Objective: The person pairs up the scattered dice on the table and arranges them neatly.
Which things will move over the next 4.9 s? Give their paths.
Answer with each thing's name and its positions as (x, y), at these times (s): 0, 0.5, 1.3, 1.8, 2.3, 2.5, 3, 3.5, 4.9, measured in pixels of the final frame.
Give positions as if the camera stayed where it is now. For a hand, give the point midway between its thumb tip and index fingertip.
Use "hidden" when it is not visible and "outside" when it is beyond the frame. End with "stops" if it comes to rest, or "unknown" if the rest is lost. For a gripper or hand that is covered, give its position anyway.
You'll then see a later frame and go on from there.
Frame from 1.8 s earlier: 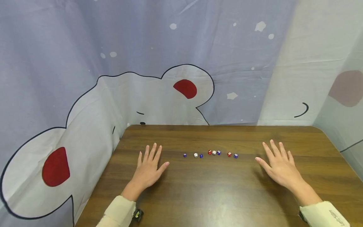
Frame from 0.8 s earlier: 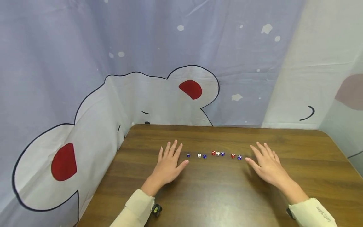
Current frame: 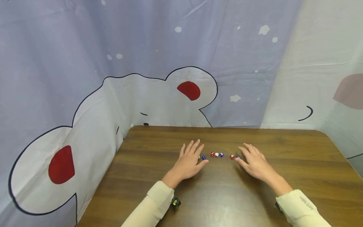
red die: (232, 157) (232, 157) (232, 157) (232, 157) (231, 158) (231, 160) (230, 165) (226, 172) (220, 187)
left hand: (203, 152) (215, 152) (225, 154) (228, 157) (228, 158) (228, 158) (225, 164) (222, 170) (213, 186)
right hand: (234, 152) (230, 153) (230, 156) (230, 156) (229, 157) (229, 159) (228, 165) (224, 171) (218, 187)

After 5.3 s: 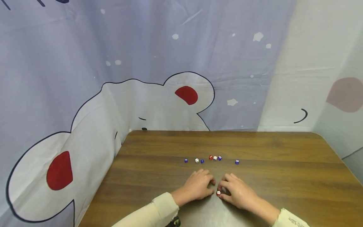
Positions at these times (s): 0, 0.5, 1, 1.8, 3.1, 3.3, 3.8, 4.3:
red die: (211, 158) (211, 158) (211, 158) (211, 158) (210, 159) (211, 161) (213, 164) (213, 168)
left hand: (211, 187) (209, 176) (207, 161) (208, 156) (207, 159) (208, 160) (210, 164) (210, 167)

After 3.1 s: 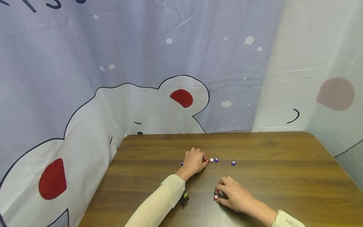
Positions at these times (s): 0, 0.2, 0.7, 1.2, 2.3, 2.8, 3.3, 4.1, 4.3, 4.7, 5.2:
red die: (207, 161) (208, 163) (209, 166) (210, 170) (210, 181) (208, 187) (207, 192) (207, 198) (207, 200) (209, 202) (209, 203)
left hand: (204, 161) (204, 162) (206, 166) (207, 169) (207, 180) (205, 186) (204, 191) (204, 198) (204, 199) (206, 202) (206, 203)
right hand: (214, 197) (214, 197) (214, 196) (214, 196) (214, 196) (214, 196) (213, 196) (211, 197) (211, 198) (210, 201) (210, 203)

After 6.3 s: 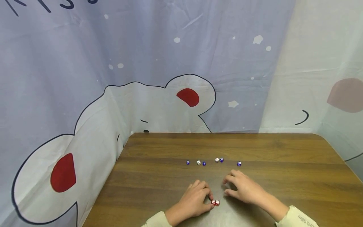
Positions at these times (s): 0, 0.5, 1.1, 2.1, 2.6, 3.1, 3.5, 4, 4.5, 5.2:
blue die: (239, 164) (239, 164) (239, 164) (239, 164) (239, 164) (237, 165) (236, 167) (234, 169) (232, 172) (226, 177)
right hand: (222, 187) (228, 175) (237, 165) (236, 164) (236, 164) (235, 166) (233, 168) (231, 170) (229, 172) (225, 177)

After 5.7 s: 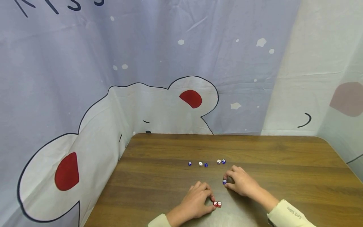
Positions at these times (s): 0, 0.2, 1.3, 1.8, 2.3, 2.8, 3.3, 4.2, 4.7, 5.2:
blue die: (225, 182) (224, 184) (219, 189) stops
blue die: (223, 161) (223, 161) (223, 161) (223, 161) (223, 161) (223, 161) (223, 161) (226, 166) (223, 172) (217, 176)
left hand: (212, 204) (212, 204) (212, 204) (211, 201) (211, 175) (217, 162) (220, 162) (223, 165) (220, 172) (214, 174)
right hand: (223, 182) (222, 183) (218, 189) stops

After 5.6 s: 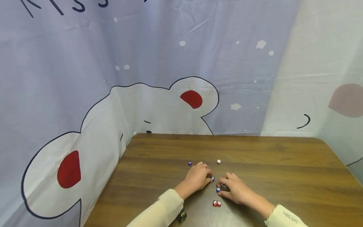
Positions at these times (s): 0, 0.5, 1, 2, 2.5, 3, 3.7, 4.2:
blue die: (213, 179) (211, 183) (211, 185) (214, 190) stops
left hand: (211, 177) (209, 182) (209, 185) (212, 190) stops
right hand: (216, 190) (216, 190) (216, 189) (216, 190) (215, 191) (215, 189) (207, 167) (205, 165)

